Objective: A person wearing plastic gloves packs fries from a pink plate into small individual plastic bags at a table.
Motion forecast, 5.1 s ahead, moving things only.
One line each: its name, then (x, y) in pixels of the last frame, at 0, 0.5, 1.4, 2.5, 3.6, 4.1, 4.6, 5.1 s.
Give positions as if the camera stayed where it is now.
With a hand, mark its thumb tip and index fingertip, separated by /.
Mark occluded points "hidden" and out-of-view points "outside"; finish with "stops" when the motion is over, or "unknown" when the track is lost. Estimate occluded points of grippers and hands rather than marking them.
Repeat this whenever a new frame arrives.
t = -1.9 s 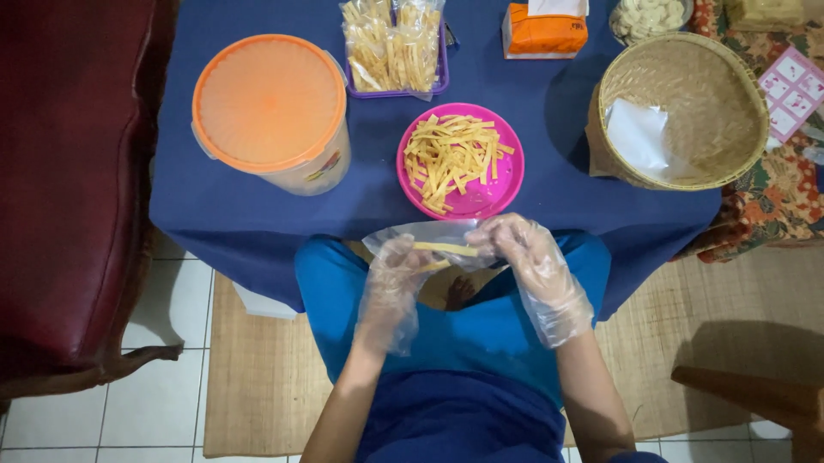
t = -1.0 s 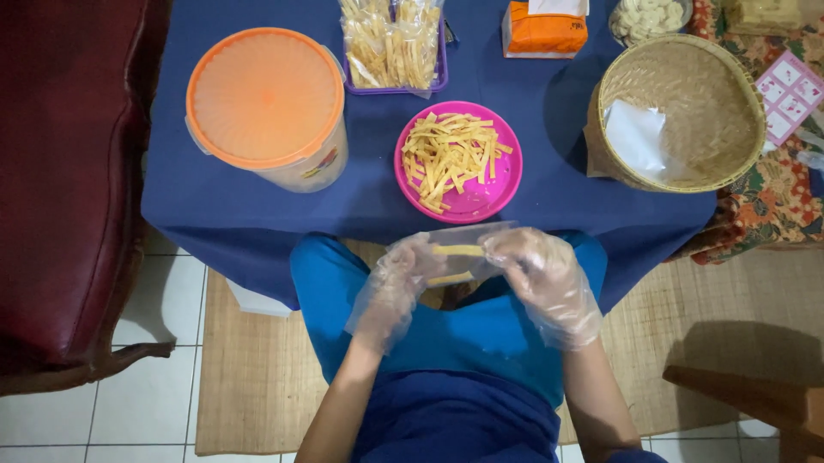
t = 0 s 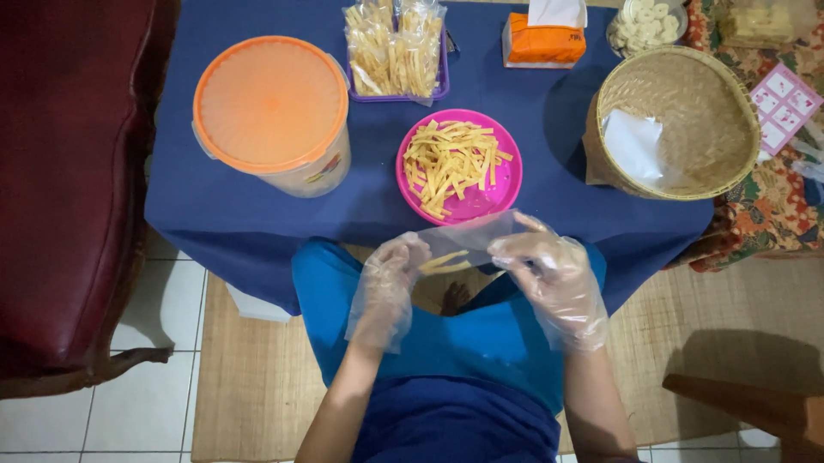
clear plastic bag: (458, 244) (457, 243) (372, 262) (369, 265) (424, 248) (447, 246) (453, 259) (453, 254)
long curved fry: hidden hidden (497, 168) (504, 183) (540, 218) (475, 239) (466, 257) (465, 253)
left hand: (408, 243)/(412, 246) (381, 240)/(401, 217) (355, 278)/(349, 265) (346, 275)/(344, 269) (390, 253)/(382, 253) (414, 247)/(413, 243) stops
right hand: (496, 252)/(496, 254) (485, 249)/(494, 249) (489, 195)/(497, 185) (515, 183)/(513, 181) (552, 218)/(583, 215) (502, 229)/(518, 249) (489, 251)/(492, 253) (485, 280)/(488, 262)

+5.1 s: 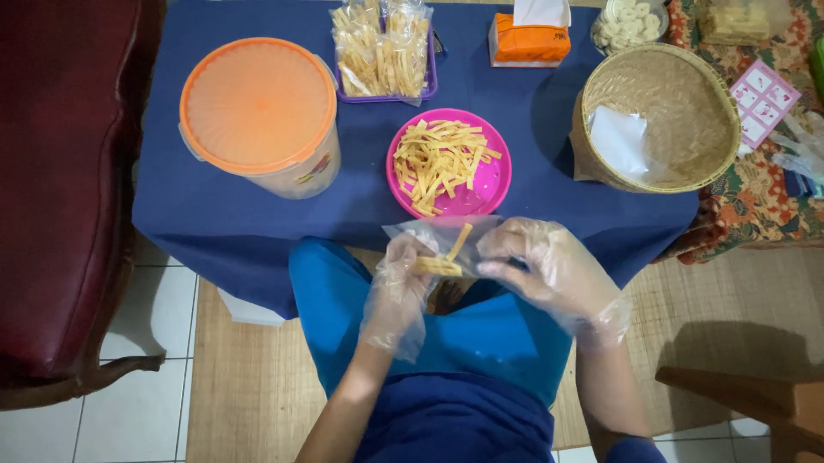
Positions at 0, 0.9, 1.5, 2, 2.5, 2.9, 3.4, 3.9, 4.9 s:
clear plastic bag: (445, 247) (456, 232) (454, 229) (472, 233) (438, 229) (419, 234) (391, 267) (358, 281) (441, 265)
long curved fry: (457, 246) (431, 239) (408, 237) (463, 242) hidden hidden hidden hidden hidden
left hand: (412, 243)/(409, 242) (437, 248)/(432, 234) (394, 234)/(390, 225) (380, 244)/(375, 231) (402, 245)/(402, 247) (352, 243)/(367, 232) (343, 273)/(360, 268) (341, 307)/(345, 290) (390, 269)/(387, 238)
right hand: (478, 270)/(480, 253) (486, 233)/(492, 231) (491, 232)/(498, 234) (483, 235)/(485, 234) (478, 236)/(485, 237) (475, 244)/(479, 244) (480, 189)/(485, 179) (475, 172)/(482, 174) (554, 234)/(562, 220)

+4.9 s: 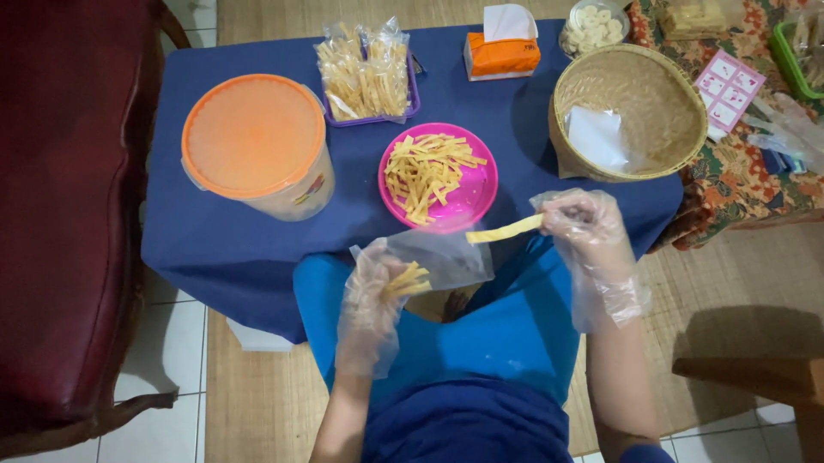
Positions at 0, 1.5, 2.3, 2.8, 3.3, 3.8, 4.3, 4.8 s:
clear plastic bag: (431, 264) (437, 230) (434, 226) (429, 233) (427, 234) (422, 232) (369, 261) (374, 287)
wide straight fry: (506, 231) (436, 234) (421, 237) (414, 245) (413, 248) (415, 247) (358, 277) (363, 304)
left hand: (383, 272)/(378, 244) (396, 232)/(411, 223) (380, 233)/(391, 226) (371, 246)/(386, 240) (369, 252)/(381, 249) (408, 261)/(397, 248) (354, 287)/(346, 274) (353, 319)/(346, 301)
right hand: (533, 223)/(539, 209) (473, 238)/(473, 232) (473, 236)/(477, 231) (465, 245)/(478, 240) (471, 251)/(473, 228) (460, 248)/(463, 243) (482, 178)/(485, 165) (478, 163)/(483, 162)

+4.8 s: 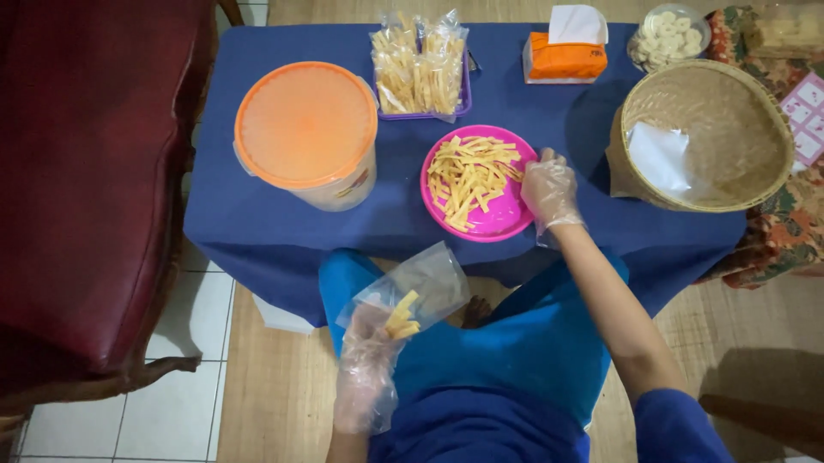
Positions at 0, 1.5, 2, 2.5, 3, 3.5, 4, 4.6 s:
clear plastic bag: (413, 295) (515, 248) (521, 252) (506, 258) (496, 260) (491, 251) (491, 243) (502, 230)
long wavy fry: (515, 172) (576, 250) (541, 258) (525, 267) (501, 257) (493, 253) hidden hidden
left hand: (390, 325)/(383, 304) (456, 249)/(466, 247) (470, 260)/(465, 239) (465, 251)/(462, 252) (451, 245)/(456, 256) (445, 242)/(443, 242) (442, 240)/(454, 233) (460, 247)/(471, 229)
right hand: (528, 173)/(534, 172) (616, 240)/(631, 239) (568, 246)/(581, 247) (551, 262)/(562, 260) (529, 256)/(536, 251) (529, 260)/(529, 252) (528, 253)/(521, 254) (540, 228)/(539, 220)

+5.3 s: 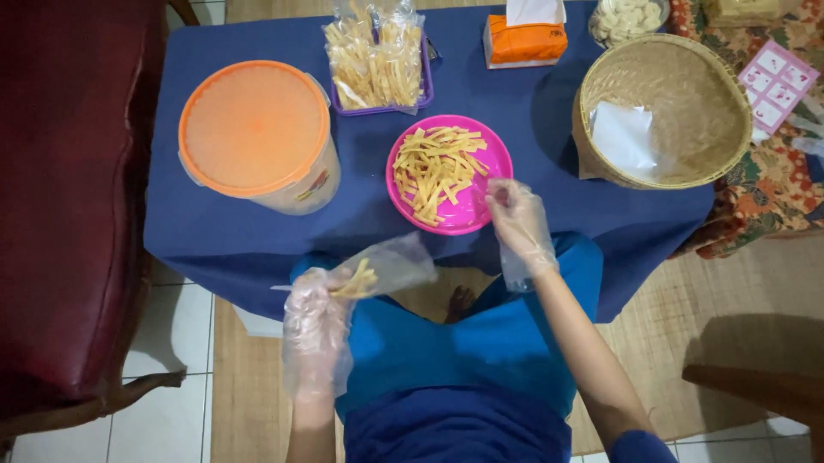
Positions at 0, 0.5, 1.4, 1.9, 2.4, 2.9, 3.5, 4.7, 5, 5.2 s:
clear plastic bag: (379, 270) (406, 296) (455, 249) (464, 250) (456, 243) (454, 237) (445, 237) (393, 298) (401, 296) (403, 293)
short forked fry piece: hidden hidden (529, 239) (494, 244) (463, 234) (446, 238) hidden hidden hidden hidden
left hand: (333, 289)/(325, 285) (359, 295)/(371, 298) (407, 248)/(405, 246) (427, 254)/(426, 250) (439, 253)/(434, 231) (413, 247)/(414, 241) (403, 247)/(407, 237) (355, 313)/(362, 301) (363, 306)/(369, 295) (366, 302)/(372, 292)
right hand: (485, 197)/(488, 185) (470, 154)/(466, 150) (542, 235)/(568, 234) (507, 247)/(529, 245) (484, 241)/(500, 233) (495, 255)/(496, 252) (483, 251)/(484, 250) (481, 164)/(484, 163) (477, 167)/(489, 170) (499, 156)/(507, 159)

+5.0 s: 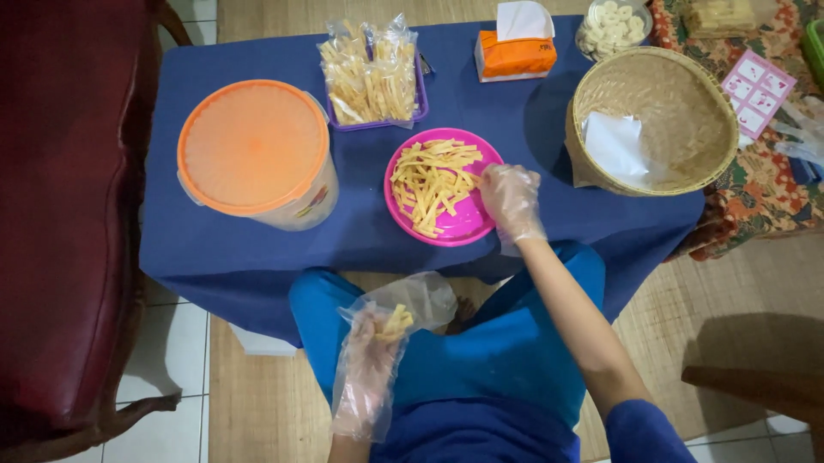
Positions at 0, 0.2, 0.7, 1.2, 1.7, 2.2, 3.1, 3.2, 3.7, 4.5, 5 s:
clear plastic bag: (406, 310) (407, 307) (421, 266) (460, 257) (454, 256) (455, 254) (463, 250) (463, 251) (457, 241) (392, 255) (382, 269)
slender yellow fry: (479, 179) (482, 175) (509, 208) (487, 240) (461, 251) (453, 243) (444, 257) hidden hidden hidden hidden
left hand: (368, 322)/(373, 310) (371, 318)/(376, 307) (379, 286)/(378, 270) (423, 275)/(416, 256) (426, 277)/(416, 252) (436, 278)/(419, 240) (419, 263)/(411, 256) (419, 263)/(413, 249) (402, 258)/(409, 252) (354, 278)/(355, 271) (342, 295)/(338, 290)
right hand: (476, 179)/(487, 181) (498, 168)/(505, 171) (525, 198)/(545, 193) (508, 234)/(524, 235) (489, 252)/(497, 248) (484, 256)/(486, 247) (528, 262)/(519, 257) (521, 269)/(511, 263) (512, 253)/(505, 255) (484, 222)/(481, 212) (454, 207)/(457, 208)

